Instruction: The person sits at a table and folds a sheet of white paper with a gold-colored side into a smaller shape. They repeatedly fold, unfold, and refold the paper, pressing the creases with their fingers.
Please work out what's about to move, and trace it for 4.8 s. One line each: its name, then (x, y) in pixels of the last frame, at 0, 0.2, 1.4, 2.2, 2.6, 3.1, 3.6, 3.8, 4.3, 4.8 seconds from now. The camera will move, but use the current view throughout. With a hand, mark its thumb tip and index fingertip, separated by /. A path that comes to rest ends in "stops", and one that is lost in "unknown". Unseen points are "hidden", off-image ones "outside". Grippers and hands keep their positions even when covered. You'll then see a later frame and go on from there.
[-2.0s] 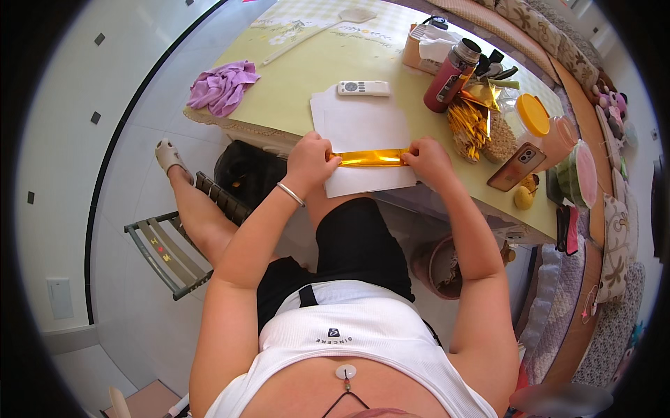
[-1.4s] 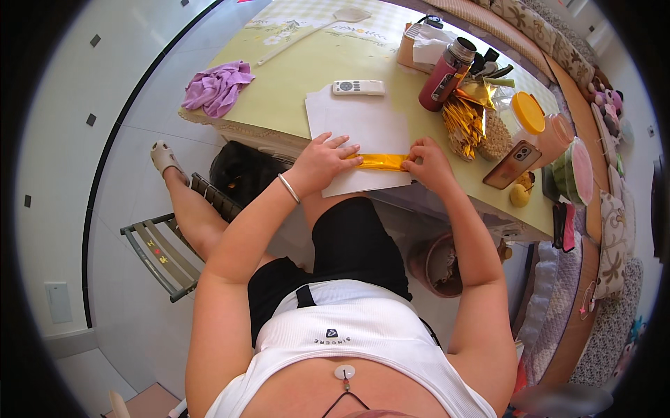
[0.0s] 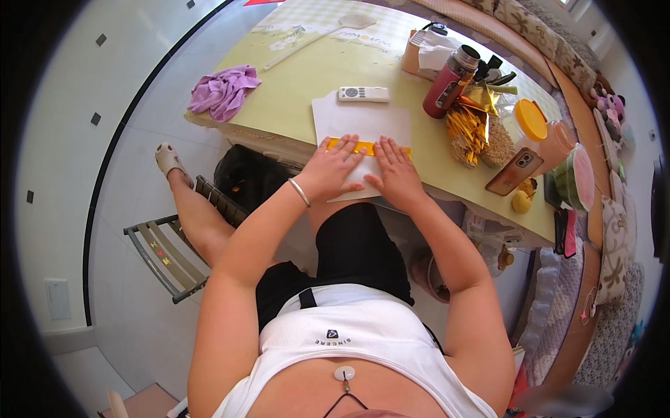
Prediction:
gold and white paper sheet: (366, 148) (367, 150) (380, 155) (361, 153) (363, 153) (355, 149) (356, 140) stops
left hand: (362, 185)/(361, 147) (347, 181)/(339, 143) (355, 135)/(363, 142) (359, 187)/(351, 180) (342, 173)/(343, 168) (329, 162)/(324, 153) (358, 168)/(347, 140) (364, 173)/(343, 141) (363, 173)/(338, 140) (362, 172)/(347, 138)
right hand: (369, 173)/(378, 143) (389, 172)/(396, 147) (391, 193)/(385, 164) (377, 185)/(375, 176) (385, 175)/(385, 172) (378, 146)/(384, 147) (374, 136)/(379, 139) (373, 133)/(379, 133) (370, 132)/(379, 134) (385, 127)/(393, 129)

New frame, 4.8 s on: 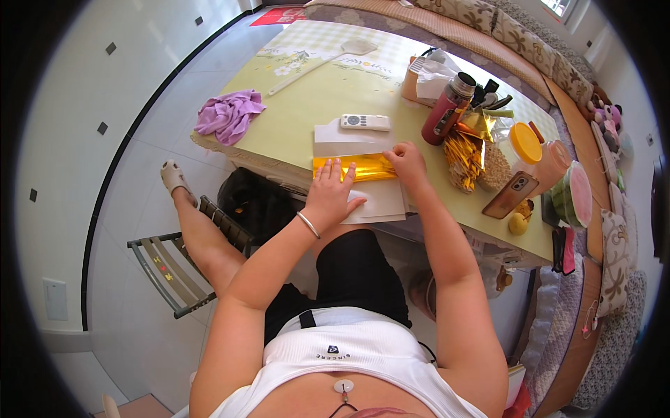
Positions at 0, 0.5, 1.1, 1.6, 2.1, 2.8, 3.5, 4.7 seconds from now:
gold and white paper sheet: (359, 165) (356, 165) (360, 163) (356, 164) (353, 163) (355, 165) (349, 152) (346, 154)
left hand: (362, 198)/(348, 165) (360, 199)/(350, 166) (363, 199)/(353, 165) (363, 200)/(353, 167) (362, 200)/(352, 165) (352, 199)/(340, 166) (363, 180)/(358, 179) (317, 169)/(326, 162)
right hand: (385, 154)/(393, 156) (378, 164)/(386, 166) (383, 161)/(389, 160) (367, 177)/(368, 156) (353, 189)/(358, 158) (368, 191)/(377, 159) (381, 178)/(383, 172) (352, 206)/(345, 180)

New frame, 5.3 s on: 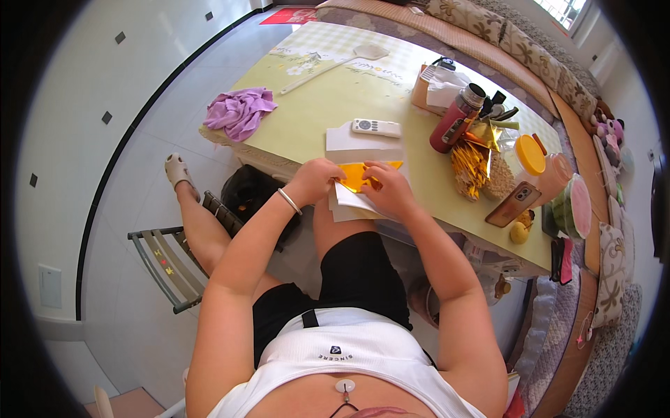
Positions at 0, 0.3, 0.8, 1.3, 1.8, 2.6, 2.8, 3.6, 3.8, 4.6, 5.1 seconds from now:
left hand: (332, 178)/(341, 176) (333, 174)/(341, 165) (338, 164)/(339, 152) (339, 164)/(339, 156) (352, 187)/(351, 175) (344, 166)/(345, 149) (349, 164)/(353, 159) (347, 184)/(349, 168) stops
right hand: (363, 188)/(368, 183) (353, 184)/(357, 182) (356, 181)/(363, 182) (355, 182)/(354, 164) (355, 185)/(357, 163) (387, 165)/(382, 139) (385, 162)/(373, 144) (387, 181)/(387, 164) (384, 180)/(385, 164) (376, 191)/(387, 163) (377, 187)/(387, 163)

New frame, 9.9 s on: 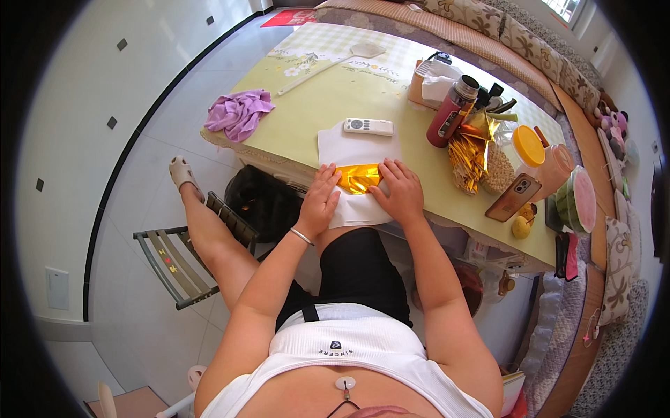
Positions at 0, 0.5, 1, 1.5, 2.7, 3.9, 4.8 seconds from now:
gold and white paper sheet: (359, 178) (360, 178) (357, 196) (349, 208) (325, 225) (299, 228) (311, 221)
left hand: (337, 193)/(339, 172) (338, 193)/(339, 173) (337, 217)/(334, 195) (323, 223)/(314, 199) (292, 245)/(289, 239) (268, 242)/(265, 239) (282, 234)/(282, 232)
right hand: (373, 187)/(383, 164) (383, 187)/(387, 160) (384, 189)/(384, 185) (370, 195)/(369, 196) (361, 200)/(362, 191) (361, 220)/(355, 215) (362, 221)/(363, 216)

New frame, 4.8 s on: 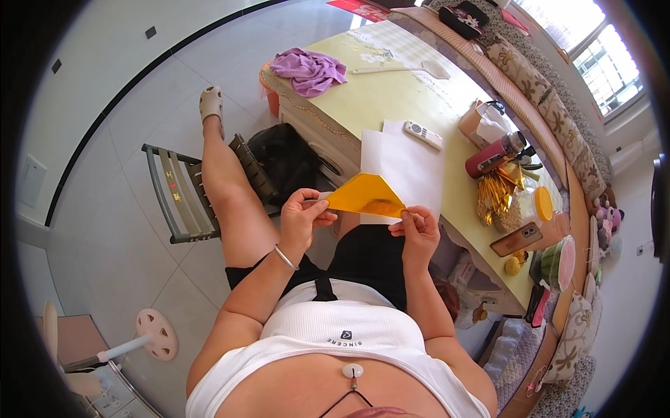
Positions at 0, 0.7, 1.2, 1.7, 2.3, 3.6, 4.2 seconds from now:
gold and white paper sheet: (363, 196) (364, 202) (396, 213) (513, 177) (517, 169) stops
left hand: (323, 200)/(324, 198) (325, 204)/(327, 191) (356, 214)/(358, 214) (487, 191)/(486, 192) (433, 223)/(437, 194) (382, 161)/(378, 161) (378, 160)/(376, 150)
right hand: (406, 213)/(407, 209) (399, 216)/(395, 213) (430, 218)/(425, 217) (463, 215)/(461, 212) (456, 217)/(459, 213) (434, 196)/(434, 199) (431, 196)/(434, 201)

